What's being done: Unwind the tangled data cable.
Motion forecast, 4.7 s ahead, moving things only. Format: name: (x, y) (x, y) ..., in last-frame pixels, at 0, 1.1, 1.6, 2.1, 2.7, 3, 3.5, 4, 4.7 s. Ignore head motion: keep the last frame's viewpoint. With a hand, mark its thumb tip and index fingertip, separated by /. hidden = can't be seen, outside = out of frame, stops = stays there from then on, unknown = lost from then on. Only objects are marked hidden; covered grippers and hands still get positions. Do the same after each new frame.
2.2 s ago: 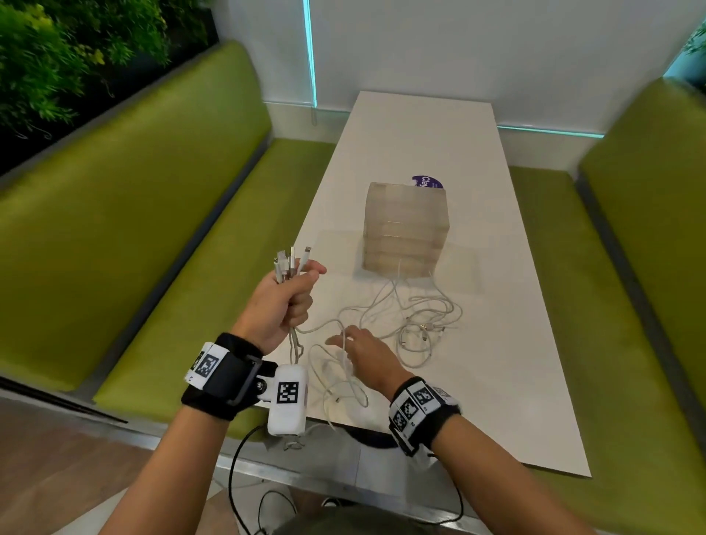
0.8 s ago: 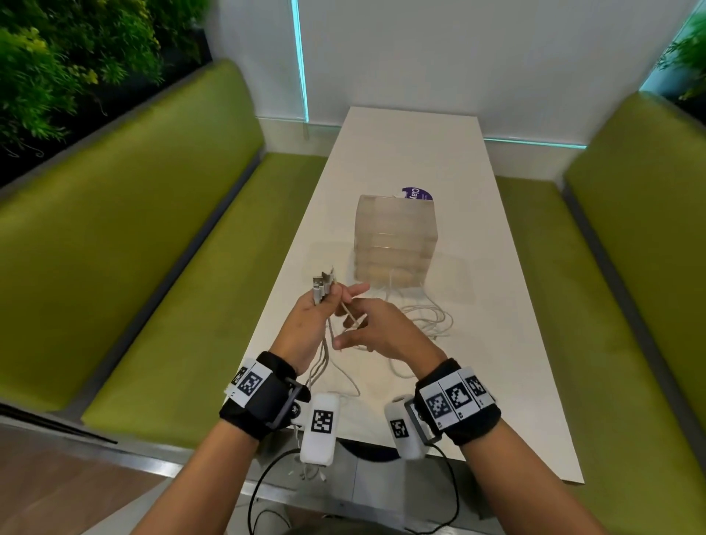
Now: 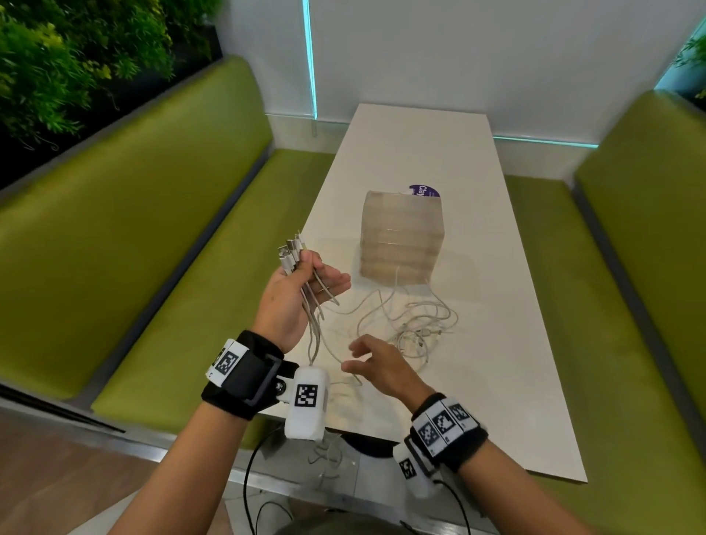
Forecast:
bundle of white data cables: (304, 289) (319, 297) (304, 289) (332, 305) (322, 283) (281, 272) (353, 287) (269, 268) (330, 295)
left hand: (306, 252)/(320, 266) (342, 262)/(352, 263) (314, 248)/(333, 261) (366, 282)/(371, 288) (339, 252)/(339, 267) (283, 233)/(288, 255) (373, 275)/(367, 286) (275, 237)/(271, 256) (348, 279)/(338, 299)
right hand: (342, 362)/(349, 352) (330, 351)/(333, 347) (338, 325)/(342, 330) (386, 277)/(382, 294) (374, 304)/(381, 298) (411, 291)/(401, 291) (371, 269)/(372, 259) (413, 311)/(413, 315) (366, 284)/(359, 292)

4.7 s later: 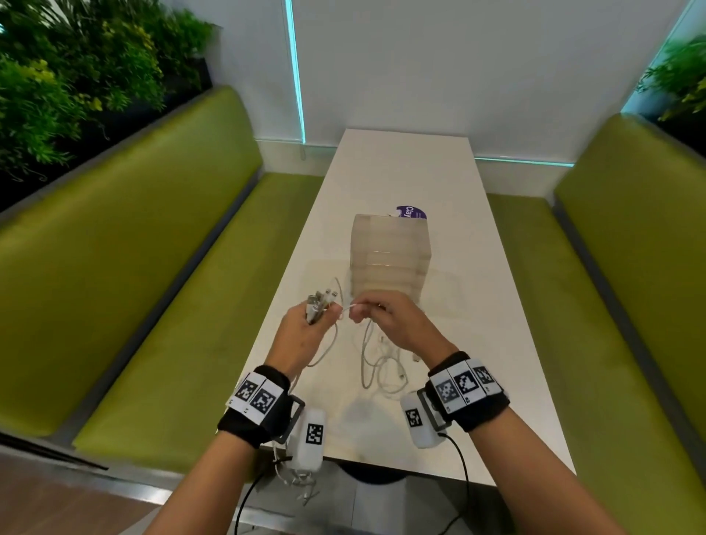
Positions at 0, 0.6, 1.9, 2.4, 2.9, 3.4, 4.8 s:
bundle of white data cables: (320, 320) (281, 296) (327, 346) (319, 348) (299, 340) (294, 336) (337, 340)
left hand: (337, 304)/(329, 324) (291, 270)/(289, 283) (341, 313)/(357, 331) (336, 306)/(354, 303) (317, 290)/(338, 300) (309, 284)/(331, 295) (366, 322)/(371, 320)
right hand: (356, 307)/(349, 316) (382, 329)/(382, 332) (357, 346)/(355, 346) (358, 359)/(351, 363) (368, 494)/(353, 444) (378, 479)/(367, 465) (402, 322)/(397, 321)

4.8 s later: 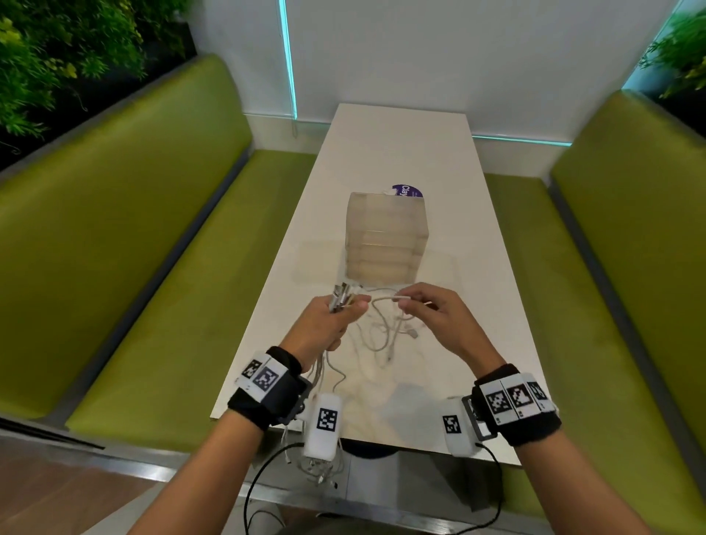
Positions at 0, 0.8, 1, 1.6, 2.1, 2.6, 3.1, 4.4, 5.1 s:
bundle of white data cables: (333, 320) (315, 321) (317, 314) (331, 311) (317, 306) (308, 314) (287, 299) (267, 288) (302, 298)
left hand: (363, 302)/(368, 300) (340, 300)/(347, 290) (331, 279)/(350, 288) (330, 268)/(357, 268) (311, 263)/(333, 278) (317, 276)/(340, 290) (292, 259)/(301, 274) (266, 252)/(280, 262) (311, 265)/(326, 269)
right hand: (400, 301)/(394, 301) (431, 286)/(418, 273) (403, 273)/(395, 262) (352, 284)/(352, 281) (334, 337)/(345, 324) (365, 267)/(362, 296) (355, 330)/(371, 345) (412, 286)/(406, 287) (372, 280)/(373, 278)

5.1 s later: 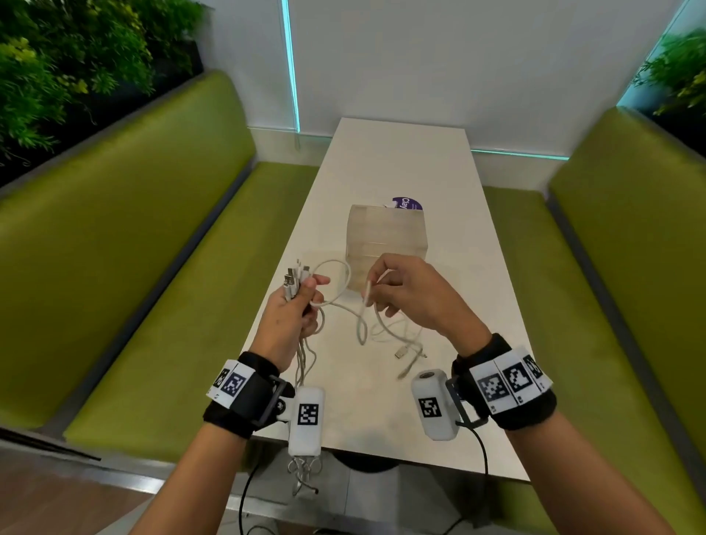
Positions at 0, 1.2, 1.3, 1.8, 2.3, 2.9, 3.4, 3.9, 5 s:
bundle of white data cables: (302, 309) (313, 337) (320, 343) (291, 337) (294, 329) (315, 326) (341, 333) (315, 319) (328, 303)
short white data cable: hidden (399, 327) (399, 327) (399, 327) (396, 328) (398, 374) (366, 356) hidden hidden
left hand: (311, 277)/(326, 281) (330, 307)/(344, 315) (340, 316)/(353, 327) (304, 298)/(320, 310) (305, 291)/(322, 306) (332, 289)/(348, 305) (359, 297)/(378, 312) (317, 276)/(329, 291) (333, 251)/(342, 270)
right hand: (371, 291)/(372, 289) (382, 355)/(374, 332) (378, 319)/(371, 300) (367, 372)/(359, 374) (413, 362)/(404, 352) (413, 329)/(395, 321) (365, 292)/(377, 285) (340, 366)/(354, 362) (377, 466)/(377, 420)

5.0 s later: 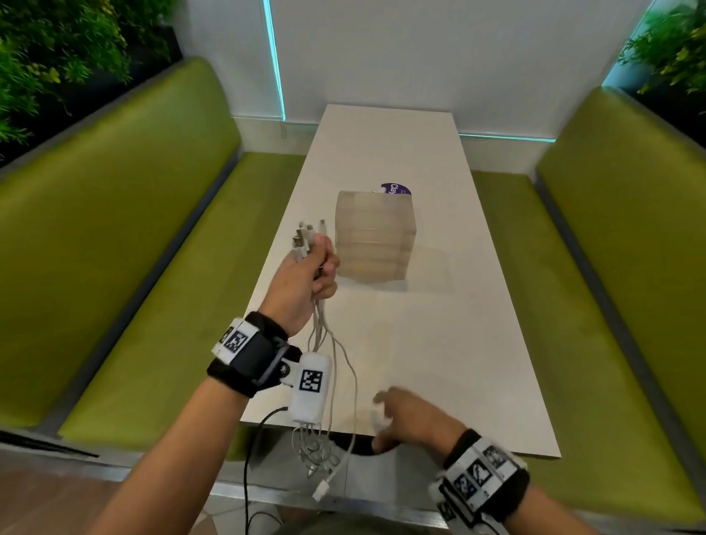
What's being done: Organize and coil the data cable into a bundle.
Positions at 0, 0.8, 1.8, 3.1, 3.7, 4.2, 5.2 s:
bundle of white data cables: (317, 287) (388, 160) (412, 160) (363, 184) (381, 164) (359, 165) (372, 203)
left hand: (320, 235)/(329, 253) (433, 47)/(416, 118) (420, 169)/(421, 188) (385, 150)/(387, 181) (406, 154)/(389, 124) (341, 111)/(363, 132) (379, 107)/(385, 151)
right hand: (371, 444)/(371, 401) (370, 177)/(369, 201) (426, 80)/(406, 100) (402, 157)/(394, 156) (405, 120)/(406, 138) (395, 136)/(391, 154) (359, 206)/(367, 236)

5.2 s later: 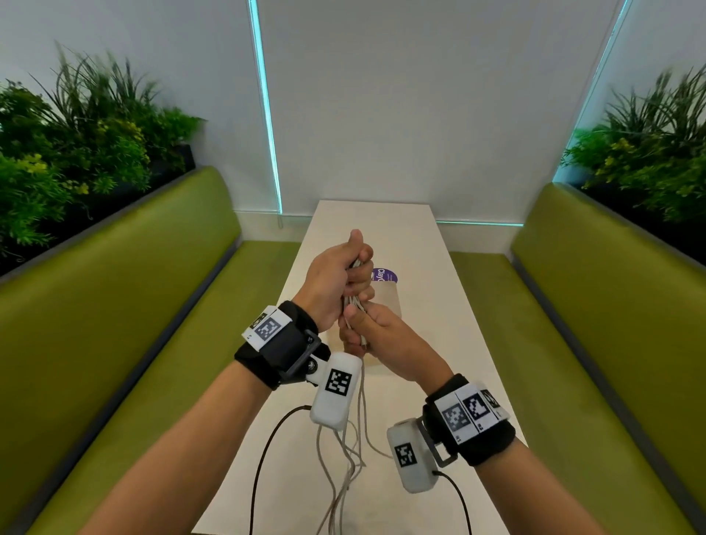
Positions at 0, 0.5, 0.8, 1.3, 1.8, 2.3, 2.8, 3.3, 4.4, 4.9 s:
bundle of white data cables: (355, 303) (363, 283) (371, 277) (390, 272) (364, 312) (358, 357) (365, 356) (367, 354) (376, 262) (376, 249)
left hand: (358, 228)/(364, 261) (348, 219)/(372, 240) (355, 284)/(385, 287) (375, 314)/(365, 342) (321, 280)/(357, 349) (385, 347)/(373, 367) (384, 352)/(376, 367) (382, 347)/(370, 365) (346, 263)/(382, 275) (375, 300)/(384, 310)
right hand: (344, 305)/(352, 332) (351, 288)/(348, 302) (360, 269)/(356, 284) (380, 257)/(377, 271) (383, 310)/(384, 320) (379, 350)/(373, 345) (380, 357)/(384, 363) (373, 363)/(378, 368) (397, 260)/(413, 269) (391, 249)/(407, 259)

